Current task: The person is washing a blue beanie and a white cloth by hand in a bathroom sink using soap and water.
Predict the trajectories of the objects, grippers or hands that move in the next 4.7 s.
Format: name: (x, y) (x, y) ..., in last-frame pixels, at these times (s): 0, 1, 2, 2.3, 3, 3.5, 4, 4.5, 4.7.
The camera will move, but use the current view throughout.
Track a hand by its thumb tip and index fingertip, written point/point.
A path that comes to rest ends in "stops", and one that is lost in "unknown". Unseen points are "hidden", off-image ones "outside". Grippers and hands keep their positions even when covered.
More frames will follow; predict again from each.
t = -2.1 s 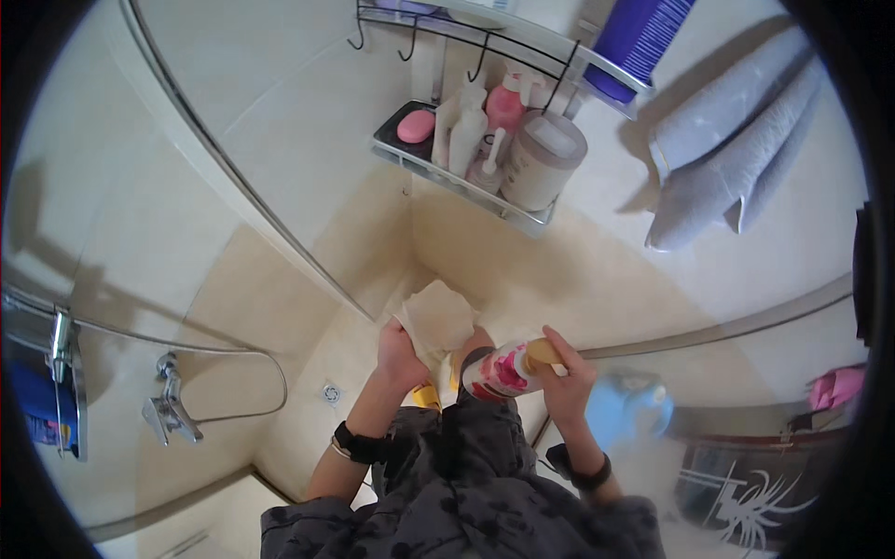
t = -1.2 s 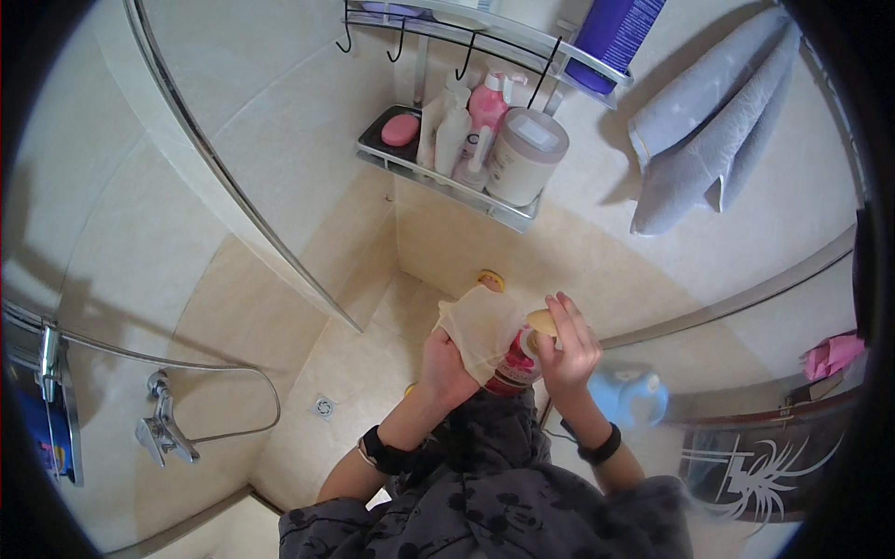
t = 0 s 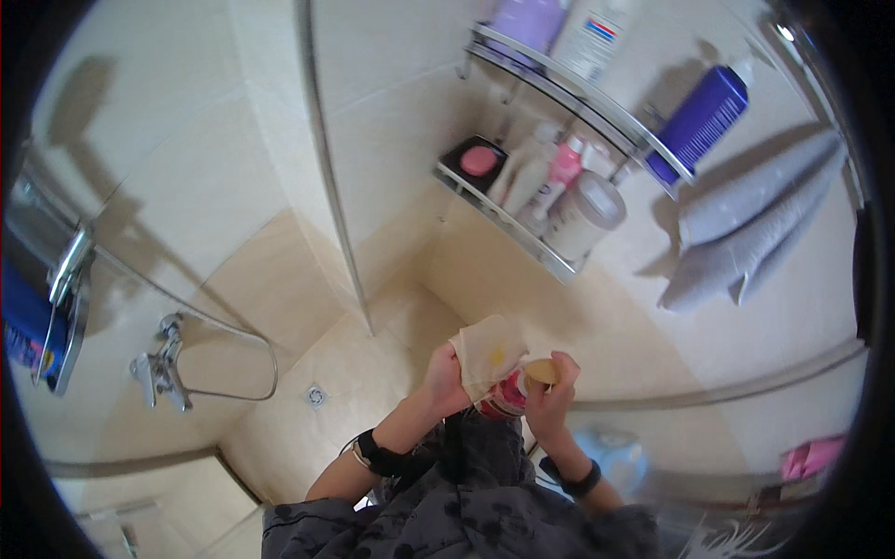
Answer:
off-white cloth: (489, 354) outside outside outside outside hidden hidden hidden hidden
pink floral soap bottle with gold pump: (509, 393) (389, 426) outside hidden hidden hidden hidden hidden hidden
left hand: (467, 331)/(501, 323) outside unknown
right hand: (544, 373)/(557, 354) (366, 449)/(321, 439) unknown

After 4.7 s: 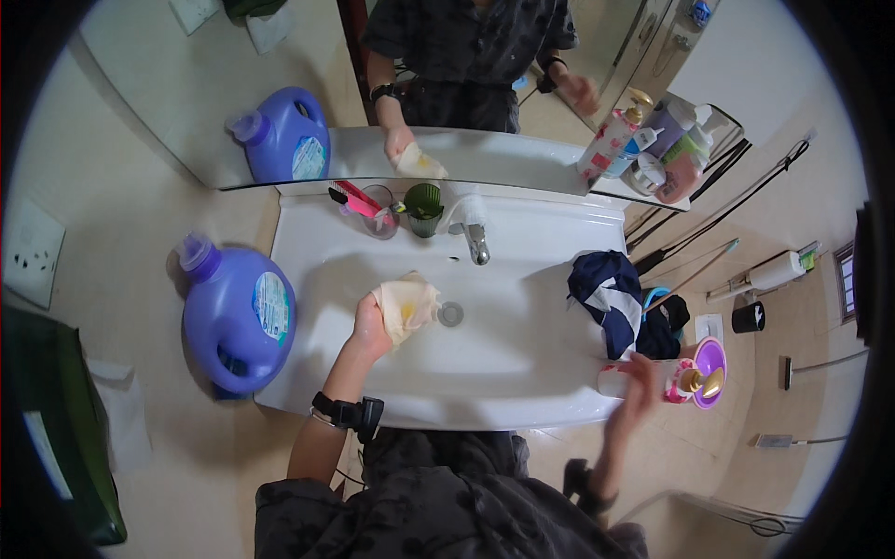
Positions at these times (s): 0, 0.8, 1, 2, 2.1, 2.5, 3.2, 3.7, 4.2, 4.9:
off-white cloth: (406, 307) (425, 316) (432, 315) (444, 312) (445, 311) (440, 315) (442, 346) (447, 326) (439, 314) (445, 317)
left hand: (388, 288)/(415, 279) (418, 310)/(435, 307) (423, 308)/(443, 307) (431, 300)/(451, 306) (430, 299)/(446, 309) (430, 306)/(441, 322) (431, 303)/(446, 322) (421, 297)/(433, 314) (437, 286)/(457, 299) (432, 306)/(454, 308)
right hand: (632, 374)/(630, 357) (448, 320)/(440, 319) (476, 302)/(466, 300) (438, 297)/(436, 316) (428, 309)/(432, 323) (441, 309)/(435, 334) (435, 293)/(439, 320) (461, 294)/(447, 293) (428, 316)/(441, 299) (448, 296)/(454, 308)

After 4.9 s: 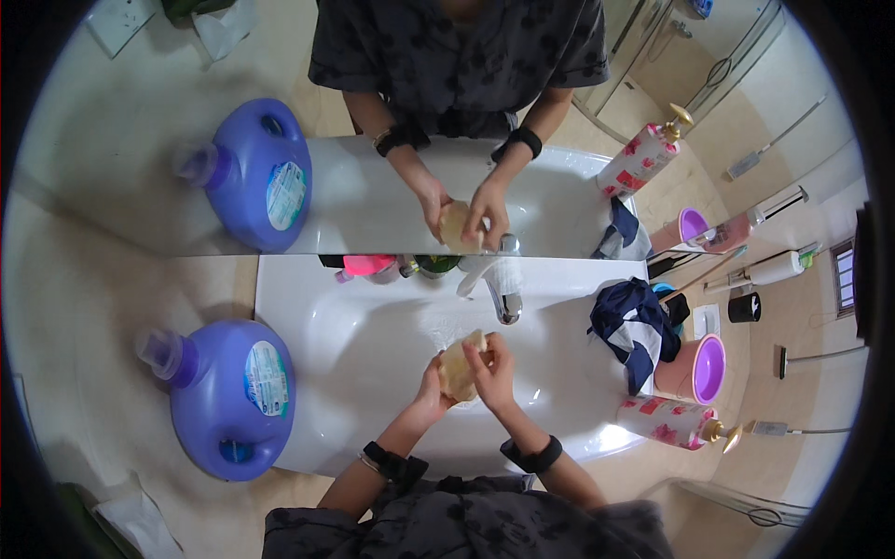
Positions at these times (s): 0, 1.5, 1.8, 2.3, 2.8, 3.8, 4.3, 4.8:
off-white cloth: (461, 366) (476, 393) (460, 373) (445, 382) (467, 371) (466, 384) (477, 373) (466, 384)
left hand: (445, 351)/(468, 350) (459, 360)/(465, 366) (438, 349)/(450, 352) (442, 346)/(449, 360) (441, 350)/(447, 358) (448, 361)/(441, 362) (453, 348)/(479, 354) (453, 365)/(468, 372)
right hand: (465, 348)/(472, 359) (478, 345)/(475, 372) (472, 338)/(470, 350) (456, 359)/(445, 382) (494, 352)/(480, 357) (474, 368)/(466, 381) (483, 376)/(495, 351) (456, 375)/(458, 385)

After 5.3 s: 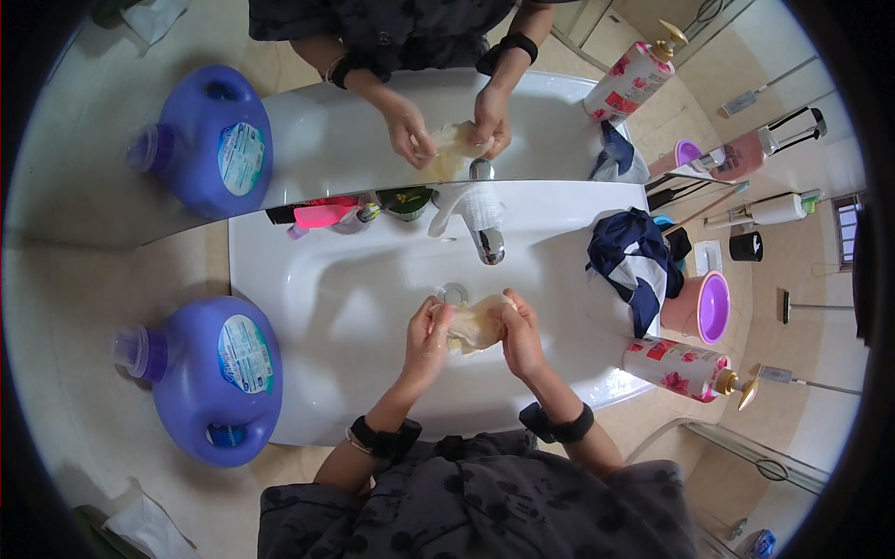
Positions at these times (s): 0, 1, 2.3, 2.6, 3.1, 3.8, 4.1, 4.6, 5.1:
off-white cloth: (474, 324) (473, 319) (459, 327) (454, 349) (456, 341) (479, 330) (478, 301) (466, 276) (460, 279)
left hand: (452, 308)/(458, 316) (455, 294)/(477, 294) (452, 297)/(469, 306) (447, 308)/(459, 318) (451, 317)/(469, 323) (463, 312)/(475, 312) (476, 300)/(479, 304) (481, 274)/(470, 252) (503, 274)/(487, 245)
right hand: (492, 308)/(495, 313) (479, 289)/(474, 298) (447, 332)/(451, 353) (456, 318)/(452, 341) (436, 348)/(457, 327) (487, 312)/(482, 326) (520, 267)/(508, 267) (496, 228)/(484, 260) (500, 211)/(486, 250)

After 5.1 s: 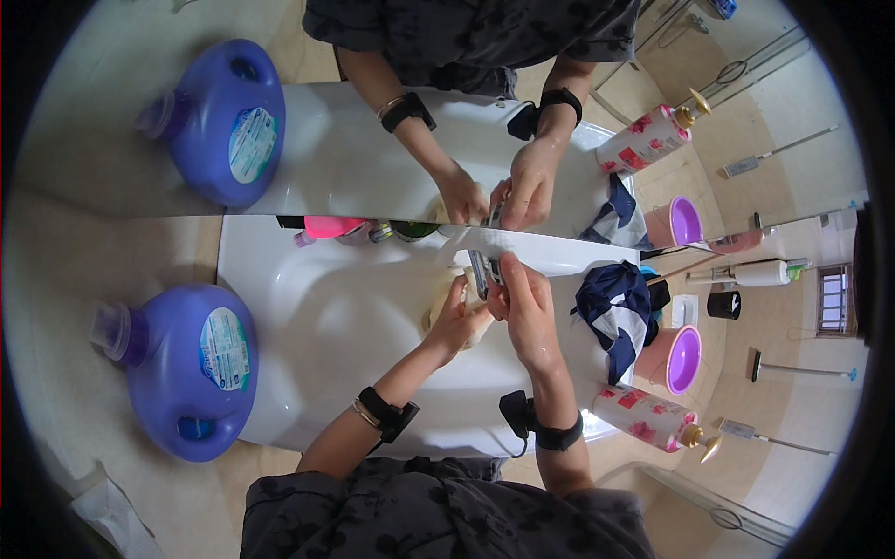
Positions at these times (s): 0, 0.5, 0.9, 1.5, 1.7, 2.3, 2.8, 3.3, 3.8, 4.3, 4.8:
off-white cloth: (450, 307) (470, 299) (460, 293) (453, 313) (442, 311) (459, 310) (479, 311) (475, 312) (477, 308) stops
left hand: (495, 309)/(482, 278) (485, 312)/(472, 265) (471, 305)/(449, 259) (461, 288)/(469, 287) (461, 289)/(466, 284) (467, 294)/(464, 307) (474, 316)/(470, 297) (480, 337)/(478, 327) (459, 323)/(454, 275) (469, 310)/(453, 265) (463, 317)/(464, 284)
right hand: (511, 255)/(489, 289) (518, 298)/(492, 304) (490, 287)/(469, 290) (484, 288)/(475, 287) (474, 287)/(468, 287) (489, 293)/(490, 305) (496, 301)/(493, 284) (502, 300)/(499, 279) (506, 297)/(504, 275) (504, 313)/(504, 278) (508, 308)/(510, 274)

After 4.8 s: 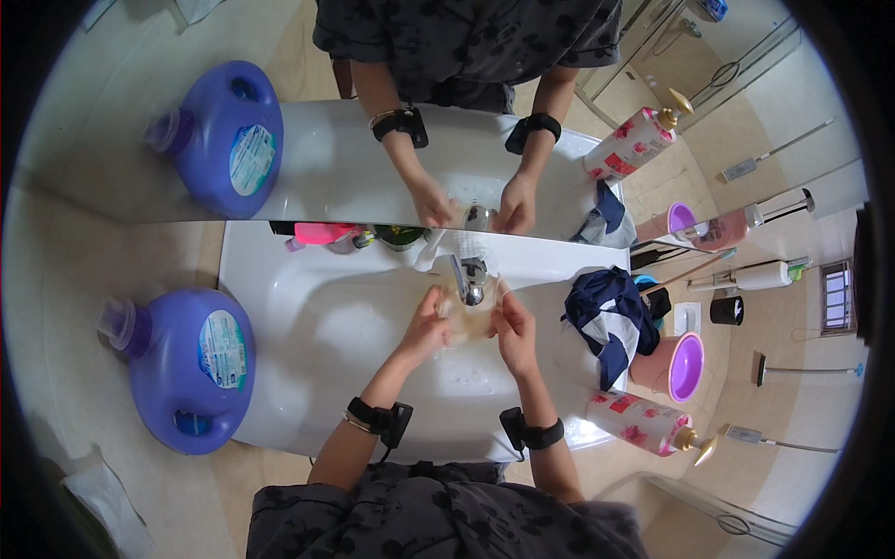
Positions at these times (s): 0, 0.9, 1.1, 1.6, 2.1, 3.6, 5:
off-white cloth: (468, 310) (468, 309) (466, 310) (457, 313) (451, 328) (454, 338) (455, 317)
left hand: (451, 323)/(452, 291) (467, 324)/(454, 284) (458, 327)/(452, 285) (464, 314)/(453, 275) (436, 313)/(453, 317) (443, 318)/(456, 317) (439, 318)/(435, 293)
right hand: (495, 314)/(497, 281) (494, 313)/(495, 280) (489, 317)/(489, 285) (493, 291)/(478, 295) (469, 297)/(449, 303) (443, 324)/(450, 328) (485, 304)/(485, 307)

